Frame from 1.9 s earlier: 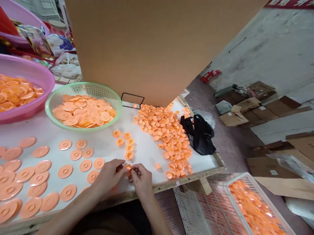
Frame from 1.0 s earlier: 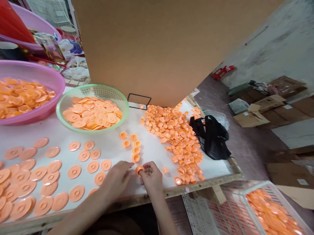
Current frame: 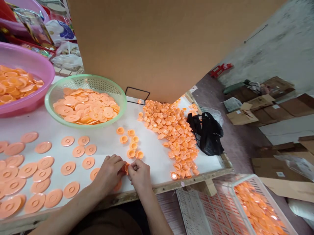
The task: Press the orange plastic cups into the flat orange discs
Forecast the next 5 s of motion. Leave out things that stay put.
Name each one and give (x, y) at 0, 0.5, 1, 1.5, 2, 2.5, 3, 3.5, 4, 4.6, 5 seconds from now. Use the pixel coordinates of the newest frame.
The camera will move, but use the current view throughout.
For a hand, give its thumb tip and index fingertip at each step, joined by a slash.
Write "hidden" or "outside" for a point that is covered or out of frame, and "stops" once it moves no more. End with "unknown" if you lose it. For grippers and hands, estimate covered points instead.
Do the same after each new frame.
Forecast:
orange plastic cup: (128, 168) (127, 165) (121, 152) (131, 154) (131, 154) (131, 154) (131, 154) (131, 154) hidden hidden hidden
orange plastic cup: hidden hidden hidden (151, 165) (126, 171) (128, 168) (125, 166) (125, 168) (130, 154) stops
orange plastic cup: hidden hidden hidden hidden (158, 163) (158, 163) (158, 163) (158, 163) (139, 170) (122, 170) (121, 171)
flat orange disc: hidden hidden (116, 183) (123, 178) (123, 172) (125, 170) (124, 167) (124, 169) hidden hidden hidden
flat orange disc: hidden hidden hidden hidden hidden hidden hidden hidden (109, 177) (121, 172) (120, 171)
left hand: (125, 169)/(127, 168) (123, 165)/(123, 171) (118, 150)/(117, 154) (119, 178)/(122, 178) (124, 171)/(124, 170) (123, 171)/(123, 171) (124, 168)/(125, 168) (120, 166)/(120, 172) (106, 178)/(108, 176) (118, 171)/(119, 175) (120, 170)/(117, 178)
right hand: (130, 167)/(130, 169) (130, 165)/(130, 171) (161, 167)/(158, 164) (154, 161)/(151, 160) (130, 169)/(127, 171) (130, 166)/(131, 169) (130, 168)/(129, 172) (130, 167)/(128, 171) (141, 167)/(141, 167) (126, 171)/(126, 175) (124, 170)/(122, 174)

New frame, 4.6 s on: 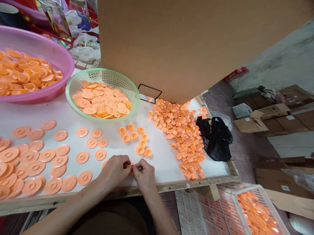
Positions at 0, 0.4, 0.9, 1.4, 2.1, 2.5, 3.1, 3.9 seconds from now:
orange plastic cup: (132, 166) (130, 166) (139, 150) (139, 150) (139, 150) (139, 150) (139, 150) hidden
orange plastic cup: hidden hidden (169, 150) (133, 168) (129, 162) (133, 157) (134, 156) (131, 162)
flat orange disc: (104, 166) (104, 166) (107, 166) (129, 168) (129, 165) (128, 166) (128, 165) hidden
left hand: (128, 166)/(129, 170) (129, 165)/(126, 172) (105, 165)/(109, 163) (130, 169)/(129, 169) (129, 164)/(128, 168) (129, 164)/(126, 169) (126, 167)/(128, 167) (129, 156)/(132, 152)
right hand: (136, 167)/(136, 171) (134, 166)/(132, 170) (169, 146)/(168, 147) (136, 166)/(132, 168) (135, 168)/(132, 170) (133, 167)/(130, 172) (130, 168)/(132, 171) (171, 136)/(169, 129)

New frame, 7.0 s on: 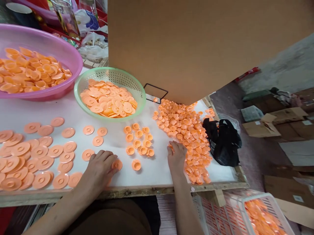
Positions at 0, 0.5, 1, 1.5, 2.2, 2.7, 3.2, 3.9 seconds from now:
orange plastic cup: hidden (168, 160) (115, 168) (114, 165) (121, 163) stops
orange plastic cup: hidden hidden hidden hidden (173, 162) (137, 152) (130, 158) (108, 155)
flat orange disc: (117, 165) (115, 168) (112, 169) hidden hidden hidden hidden hidden
flat orange disc: hidden hidden hidden hidden hidden (112, 161) (107, 155) (104, 156)
left hand: (114, 165)/(117, 161) (115, 168)/(118, 167) (116, 167)/(116, 168) (113, 165)/(113, 168) (106, 133)/(108, 132) (108, 162)/(112, 159) (102, 157)/(106, 154) (102, 156)/(104, 158)
right hand: (170, 146)/(168, 142) (171, 158)/(169, 154) (123, 163)/(118, 166) (120, 164)/(117, 169) (177, 166)/(173, 159) (133, 157)/(134, 150) (131, 161)/(126, 160) (112, 152)/(108, 154)

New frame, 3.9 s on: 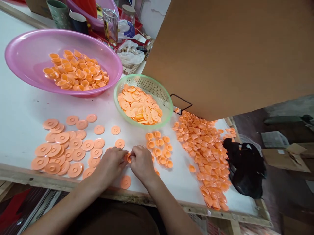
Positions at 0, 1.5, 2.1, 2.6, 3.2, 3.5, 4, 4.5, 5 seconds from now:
orange plastic cup: (129, 158) (148, 160) stops
orange plastic cup: hidden (194, 167) (134, 150) (131, 148) (134, 146) stops
orange plastic cup: (192, 168) (192, 168) (192, 168) (192, 168) (192, 170) (155, 160) (127, 154) (128, 152) (124, 153)
flat orange disc: (120, 144) (121, 145) (131, 150) (130, 148) hidden hidden hidden hidden hidden
flat orange disc: (116, 130) (116, 130) (116, 130) (116, 130) (118, 131) (125, 154) (123, 155) (124, 154) hidden
left hand: (126, 158)/(128, 160) (119, 146)/(121, 145) (132, 153)/(132, 151) (127, 151)/(133, 147) (117, 133)/(120, 131) (123, 156)/(129, 149) (124, 157)/(125, 155) (124, 154)/(124, 154) (122, 151)/(127, 154)
right hand: (135, 156)/(132, 158) (192, 166)/(195, 168) (137, 154)/(131, 156) (130, 153)/(126, 153) (190, 168)/(190, 167) (157, 156)/(155, 156) (130, 156)/(126, 161) (128, 156)/(123, 161) (125, 158)/(121, 160)

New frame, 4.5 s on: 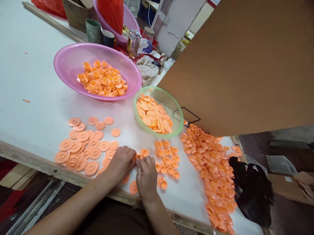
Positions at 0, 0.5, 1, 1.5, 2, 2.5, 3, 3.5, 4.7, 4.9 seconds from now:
orange plastic cup: (138, 157) (135, 158) (137, 160) (149, 169) (145, 160) (155, 156) (155, 156) (155, 156) (155, 156) hidden
orange plastic cup: hidden hidden hidden hidden hidden (192, 170) (194, 170) (173, 166) (131, 156) (137, 161)
flat orange disc: hidden hidden hidden hidden hidden (131, 178) (131, 178) (138, 160) (133, 156) (141, 164)
left hand: (135, 159)/(135, 159) (135, 156)/(138, 159) (136, 156)/(136, 157) (152, 171)/(155, 166) (151, 161)/(147, 157) (120, 163)/(123, 162) (113, 160)/(119, 157) (132, 161)/(134, 158) (136, 161)/(132, 161) (140, 160)/(136, 161)
right hand: (140, 161)/(134, 165) (137, 162)/(132, 164) (150, 164)/(145, 160) (154, 173)/(153, 165) (200, 168)/(197, 164) (194, 171)/(194, 169) (192, 167)/(192, 167) (173, 165)/(173, 163) (132, 163)/(133, 158) (142, 157)/(138, 157)

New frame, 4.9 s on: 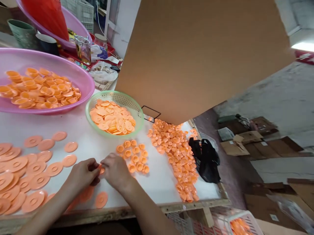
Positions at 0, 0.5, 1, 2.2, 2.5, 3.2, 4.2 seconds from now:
orange plastic cup: (102, 170) (113, 160) (113, 160) (113, 160) (113, 160) (113, 160) hidden
orange plastic cup: hidden (162, 152) (154, 156) (104, 168) (107, 170) (117, 179) (115, 170)
flat orange disc: hidden (91, 193) (107, 176) (106, 172) (105, 171) (124, 181) hidden
left hand: (105, 168)/(100, 170) (86, 194)/(94, 192) (99, 179)/(102, 179) (101, 171)/(107, 171) (105, 167)/(105, 170) (117, 182)/(121, 173) (101, 195)/(107, 195)
right hand: (107, 164)/(103, 165) (160, 153)/(161, 151) (152, 157)/(154, 153) (102, 174)/(98, 178) (106, 176)/(100, 182) (125, 178)/(121, 174) (165, 160)/(166, 161)

